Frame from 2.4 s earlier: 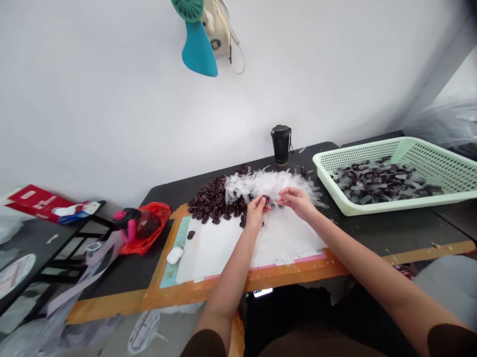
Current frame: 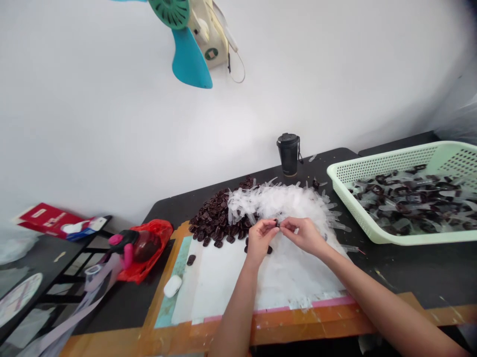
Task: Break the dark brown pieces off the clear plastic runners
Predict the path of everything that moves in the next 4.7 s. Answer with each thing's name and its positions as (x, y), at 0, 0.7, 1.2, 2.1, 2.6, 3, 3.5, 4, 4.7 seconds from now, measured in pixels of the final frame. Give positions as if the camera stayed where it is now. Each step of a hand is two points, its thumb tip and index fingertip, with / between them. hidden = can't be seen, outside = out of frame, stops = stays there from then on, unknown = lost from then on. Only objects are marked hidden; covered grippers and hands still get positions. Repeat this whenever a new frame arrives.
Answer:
right hand: (282, 229)/(283, 234) (281, 226)/(285, 229) (281, 226)/(284, 229) (285, 227)/(285, 230) (281, 226)/(280, 217) (283, 223)/(284, 215) (282, 225)/(284, 228) (283, 225)/(286, 231) (283, 229)/(280, 218)

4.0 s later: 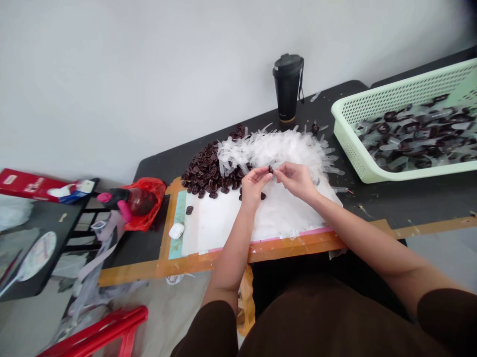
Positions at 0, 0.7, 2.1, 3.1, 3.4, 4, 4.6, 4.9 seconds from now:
left hand: (272, 176)/(267, 170) (273, 176)/(270, 170) (268, 176)/(271, 173) (266, 177)/(269, 177) (268, 178)/(274, 174) (266, 181)/(269, 181) (266, 181)/(268, 182) (267, 178)/(270, 177)
right hand: (274, 172)/(277, 178) (274, 175)/(271, 165) (271, 178)/(269, 171) (271, 180)/(267, 173) (272, 177)/(269, 169) (273, 182)/(266, 177) (273, 183)/(264, 179) (272, 182)/(267, 173)

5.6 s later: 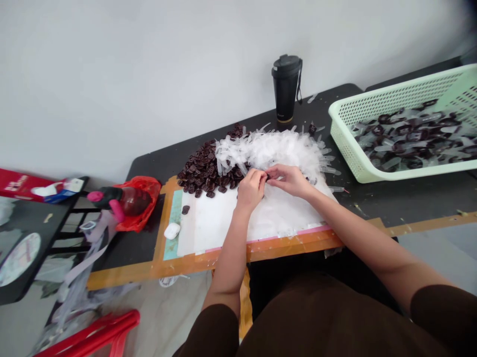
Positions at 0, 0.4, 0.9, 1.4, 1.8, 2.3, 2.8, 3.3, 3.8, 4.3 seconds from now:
dark brown plastic piece: (267, 177) (267, 174) (267, 176) (266, 178) (270, 176) (269, 172) (276, 174) (271, 170) (269, 171) (269, 177)
clear plastic strip: hidden hidden hidden hidden (267, 175) (271, 173) (277, 170) (273, 173) (271, 172) (266, 176)
left hand: (265, 177)/(267, 179) (263, 176)/(269, 174) (266, 178)/(268, 178) (267, 182)/(268, 181) (265, 175)/(265, 175) (269, 171)/(267, 168) (275, 174)/(276, 172) (270, 173)/(269, 170) (266, 171)/(268, 176) (258, 169)/(260, 172)
right hand: (269, 182)/(265, 175) (270, 179)/(267, 171) (272, 177)/(266, 173) (271, 182)/(267, 177) (273, 179)/(271, 175) (273, 172)/(273, 174) (279, 162)/(279, 166) (273, 172)/(276, 176) (271, 172)/(275, 174) (273, 179)/(273, 181)

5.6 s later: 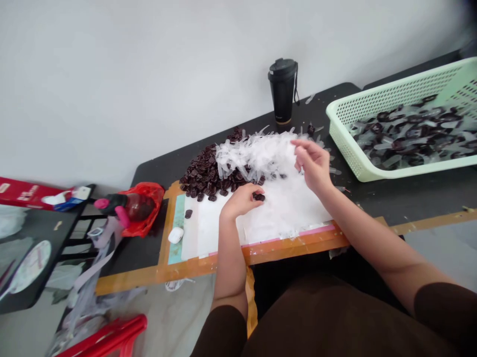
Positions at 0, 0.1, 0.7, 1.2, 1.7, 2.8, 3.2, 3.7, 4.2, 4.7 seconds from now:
dark brown plastic piece: (259, 196) (258, 196) (264, 178) (266, 176) stops
left hand: (262, 202)/(265, 196) (260, 201)/(265, 197) (264, 177)/(262, 174) (267, 178)/(261, 182) (264, 174)/(261, 171) (269, 176)/(267, 179) (272, 179)/(265, 173) stops
right hand: (303, 145)/(293, 141) (281, 163)/(279, 164) (277, 172)/(283, 174) (285, 165)/(289, 164) (283, 168)/(288, 168) (271, 175)/(275, 177) (274, 178)/(277, 180) (275, 176)/(273, 178) (275, 177)/(270, 171) (273, 175)/(275, 175)

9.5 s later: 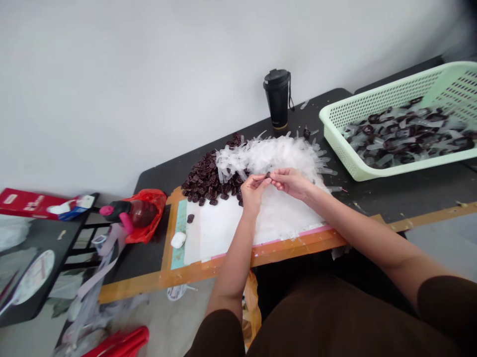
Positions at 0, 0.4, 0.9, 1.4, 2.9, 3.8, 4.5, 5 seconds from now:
left hand: (271, 180)/(266, 178) (271, 179)/(266, 178) (267, 177)/(268, 182) (260, 176)/(261, 180) (262, 183)/(261, 176) (264, 176)/(260, 172) (261, 175)/(259, 172) (265, 177)/(260, 177)
right hand: (270, 176)/(272, 179) (272, 177)/(273, 178) (270, 177)/(273, 178) (268, 185)/(267, 181) (282, 159)/(281, 166) (274, 176)/(270, 172) (270, 181)/(268, 181) (272, 180)/(272, 183)

